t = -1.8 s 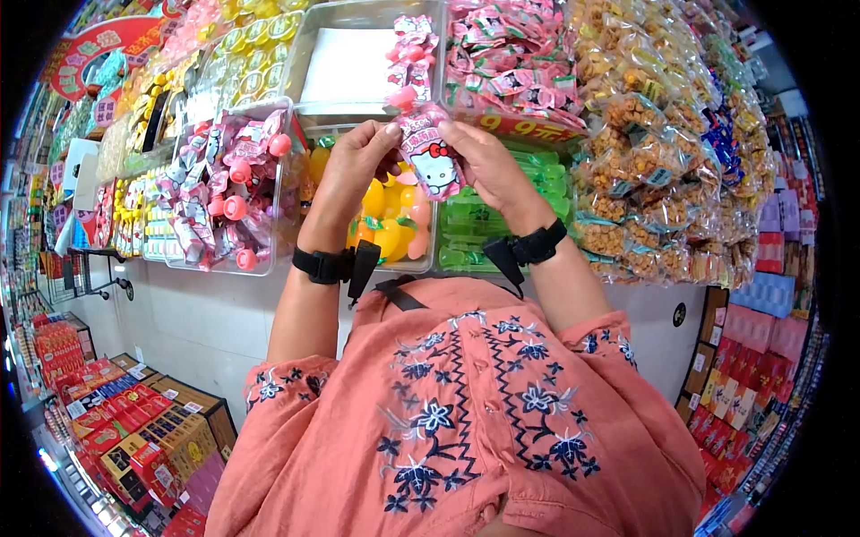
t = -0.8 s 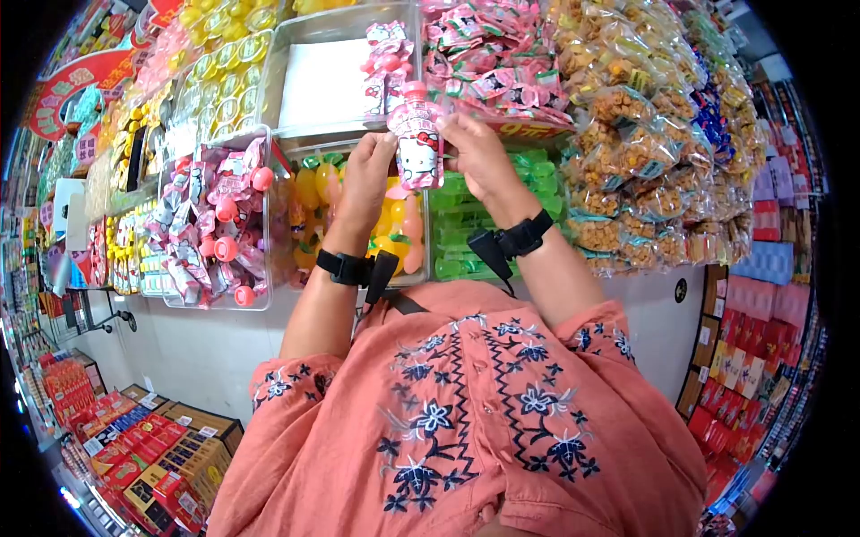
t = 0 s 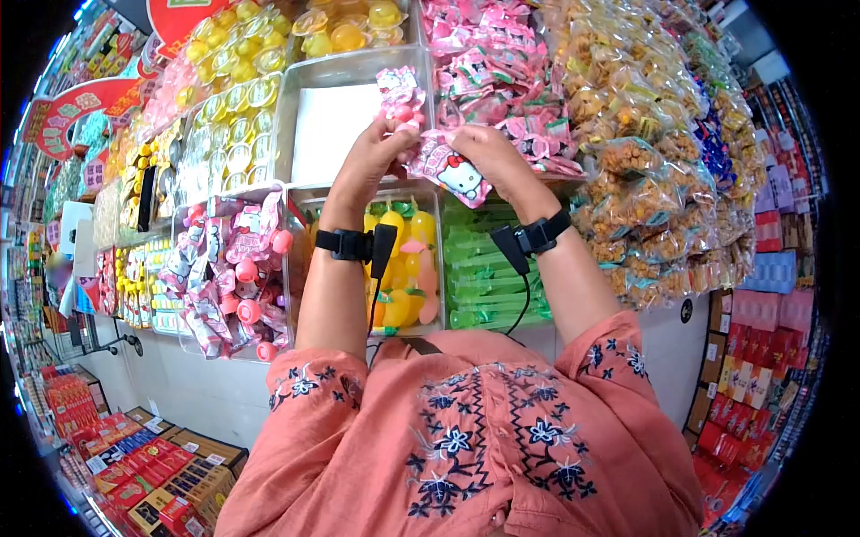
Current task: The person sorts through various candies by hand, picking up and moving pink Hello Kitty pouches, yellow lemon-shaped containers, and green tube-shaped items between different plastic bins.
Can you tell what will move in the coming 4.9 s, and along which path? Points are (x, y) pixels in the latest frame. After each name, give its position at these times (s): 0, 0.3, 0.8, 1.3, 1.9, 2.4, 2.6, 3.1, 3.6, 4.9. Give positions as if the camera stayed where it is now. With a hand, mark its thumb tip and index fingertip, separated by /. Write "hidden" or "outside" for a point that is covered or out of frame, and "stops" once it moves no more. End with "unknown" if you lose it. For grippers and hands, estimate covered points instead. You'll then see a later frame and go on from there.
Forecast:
pink Hello Kitty pouch: (445, 164) (420, 116) (397, 94) (373, 81) (370, 93) stops
pink Hello Kitty pouch: hidden hidden hidden hidden hidden hidden hidden hidden (262, 257) (390, 217)
left hand: (414, 129)/(412, 136) (378, 107)/(383, 108) (399, 120)/(379, 99) (377, 100)/(360, 85) (370, 112)/(362, 104) (370, 103)/(354, 101) (397, 94)/(384, 84) (295, 210)/(287, 189) (227, 253)/(223, 238) (362, 208)/(384, 202)
right hand: (445, 138)/(442, 147) (454, 92)/(442, 97) (408, 63)/(413, 63) (382, 69)/(373, 71) (389, 76)/(384, 74) (397, 75)/(391, 73) (403, 94)/(395, 93) (317, 229)/(310, 216) (262, 251)/(257, 225) (392, 154)/(383, 168)

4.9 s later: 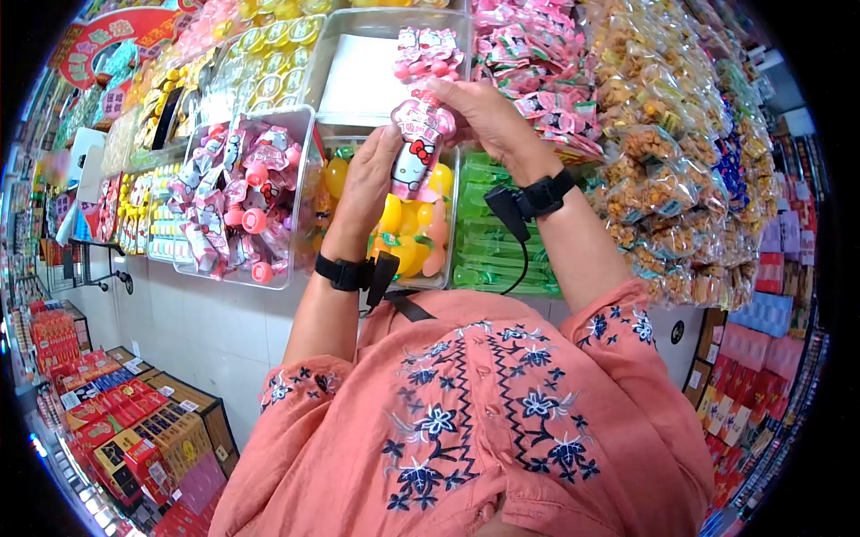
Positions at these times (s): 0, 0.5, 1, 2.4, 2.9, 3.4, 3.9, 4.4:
pink Hello Kitty pouch: (419, 142) (418, 147) (428, 136) (400, 35) (396, 34) stops
left hand: (395, 128)/(415, 129) (390, 123)/(405, 126) (402, 113)/(429, 122) (391, 39)/(398, 40) (385, 44)/(391, 35) (390, 49)/(387, 47) (405, 43)/(388, 41) (398, 41)/(391, 37)
right hand: (434, 82)/(420, 98) (437, 111)/(431, 118) (451, 98)/(449, 107) (401, 47)/(409, 47) (394, 53)/(397, 54) (400, 63)/(393, 65) (412, 58)/(407, 56) (423, 59)/(416, 57)

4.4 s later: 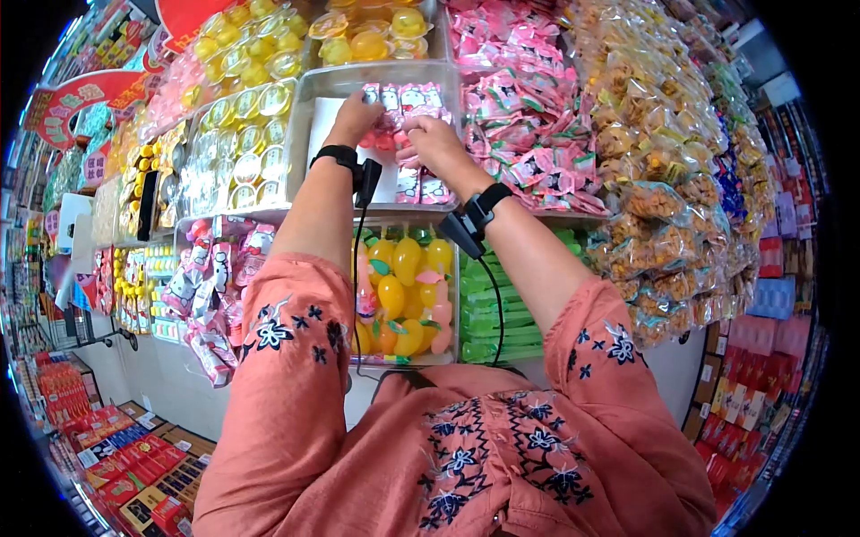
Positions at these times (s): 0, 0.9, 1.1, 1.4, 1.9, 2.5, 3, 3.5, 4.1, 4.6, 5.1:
pink Hello Kitty pouch: hidden hidden hidden hidden hidden hidden hidden (220, 278) (220, 278) (224, 296) (218, 310)
left hand: (378, 103)/(370, 97) (392, 115)/(362, 113) (393, 125)/(368, 113) (375, 129)/(368, 110) (381, 138)/(381, 111) (444, 244)/(431, 203) (226, 369)/(212, 354) (211, 359)/(197, 346) (222, 350)/(212, 335) (226, 349)/(216, 334) (216, 357)/(205, 342)
right hand: (409, 132)/(400, 126) (414, 144)/(402, 141) (413, 146)/(403, 141) (415, 149)/(407, 148) (411, 151)/(404, 149) (388, 207)/(368, 195) (278, 319)/(273, 307) (223, 278)/(223, 255) (222, 273)/(223, 259) (218, 292)/(229, 276) (208, 296)/(221, 285)

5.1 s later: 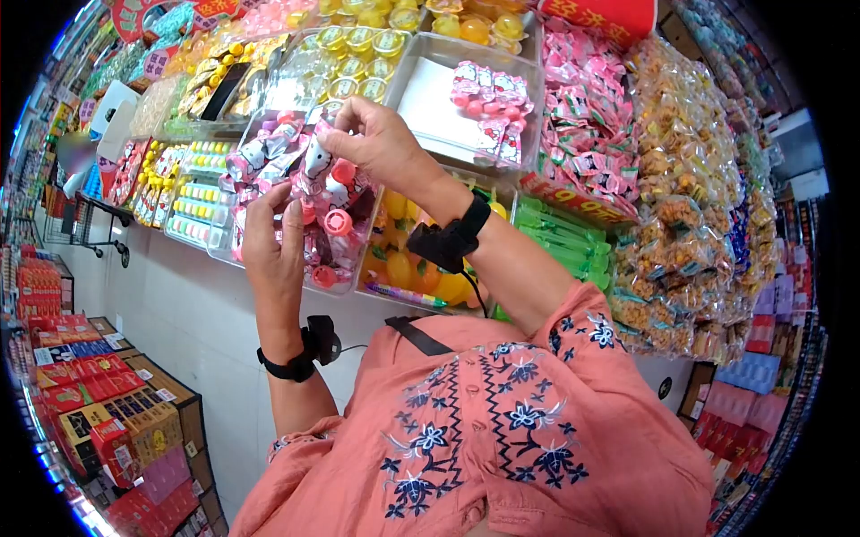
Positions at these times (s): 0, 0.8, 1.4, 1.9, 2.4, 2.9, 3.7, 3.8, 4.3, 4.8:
pink Hello Kitty pouch: (314, 164) (416, 137) (452, 153) (477, 175) (484, 175) (483, 168) (474, 92) (474, 97) (474, 124) (478, 127)
left hand: (295, 205)/(288, 187) (406, 158)/(395, 133) (432, 118)/(441, 130) (458, 138)/(463, 148) (461, 136)/(476, 148) (459, 126)/(469, 142) (484, 106)/(466, 102) (481, 111)/(465, 106) (481, 129)/(465, 118) (483, 136)/(467, 112)
right hand: (321, 139)/(339, 135) (466, 127)/(449, 125) (482, 175)/(482, 196) (503, 185)/(507, 195) (512, 180)/(510, 189) (498, 183)/(495, 179) (517, 140)/(514, 137) (515, 139)/(513, 136) (509, 140)/(510, 132) (507, 143)/(505, 137)

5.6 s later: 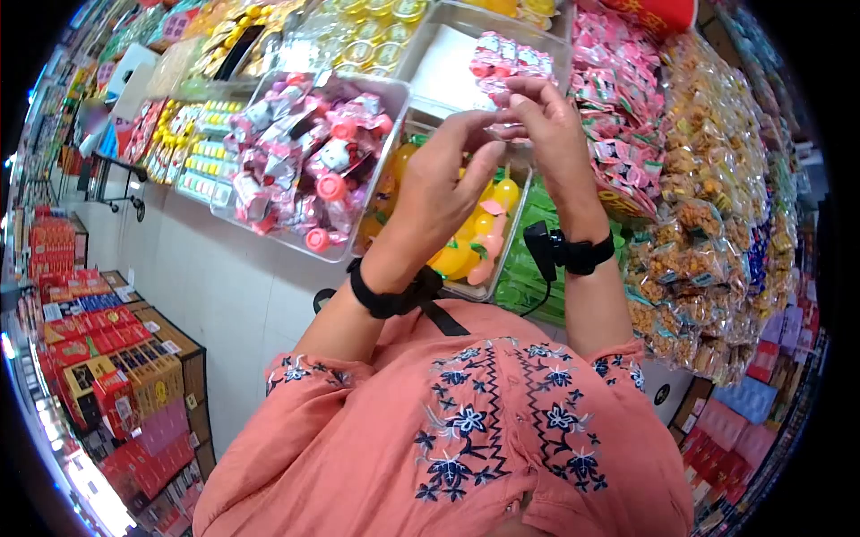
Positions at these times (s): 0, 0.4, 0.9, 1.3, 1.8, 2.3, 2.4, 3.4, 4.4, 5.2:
pink Hello Kitty pouch: (333, 158) (333, 158) (327, 161) (390, 146) (454, 146) (499, 134) (506, 133) (477, 32) (470, 43) (464, 48)
left hand: (498, 148)/(492, 120) (273, 186)/(275, 168) (272, 197)/(276, 181) (306, 176)/(311, 153) (426, 165)/(437, 161) (477, 153)/(484, 147) (473, 139)/(468, 126) (472, 32)/(479, 24) (466, 43)/(454, 33) (630, 59)/(606, 20)
right hand: (515, 96)/(506, 86) (354, 194)/(354, 175) (322, 207)/(335, 188) (423, 108)/(412, 104) (488, 119)/(471, 106) (520, 135)/(504, 130) (534, 128)/(517, 119) (547, 101)/(542, 84) (537, 110)/(534, 101) (533, 112)/(529, 104)

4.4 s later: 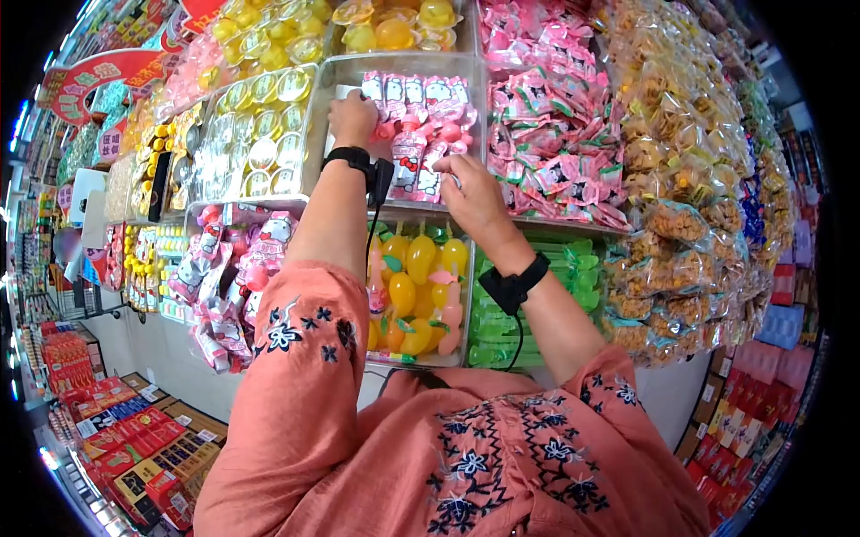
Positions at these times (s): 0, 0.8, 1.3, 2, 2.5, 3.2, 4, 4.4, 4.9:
pink Hello Kitty pouch: hidden hidden hidden (198, 357) (180, 379) (398, 335) (437, 348) (431, 322) (404, 295)
left hand: (366, 100)/(352, 90) (518, 127)/(472, 62) (188, 356)/(167, 338) (208, 362)/(187, 352) (164, 399)/(170, 364) (360, 364)/(375, 321) (409, 327)/(421, 320) (366, 300)/(388, 299) (372, 256)/(396, 251)
right hand: (448, 177)/(442, 166) (435, 198)/(428, 187) (341, 291)/(335, 273) (295, 321)/(290, 306) (258, 352)/(251, 300) (421, 307)/(405, 283) (463, 335)/(452, 323) (452, 290)/(448, 298) (434, 265)/(420, 275)

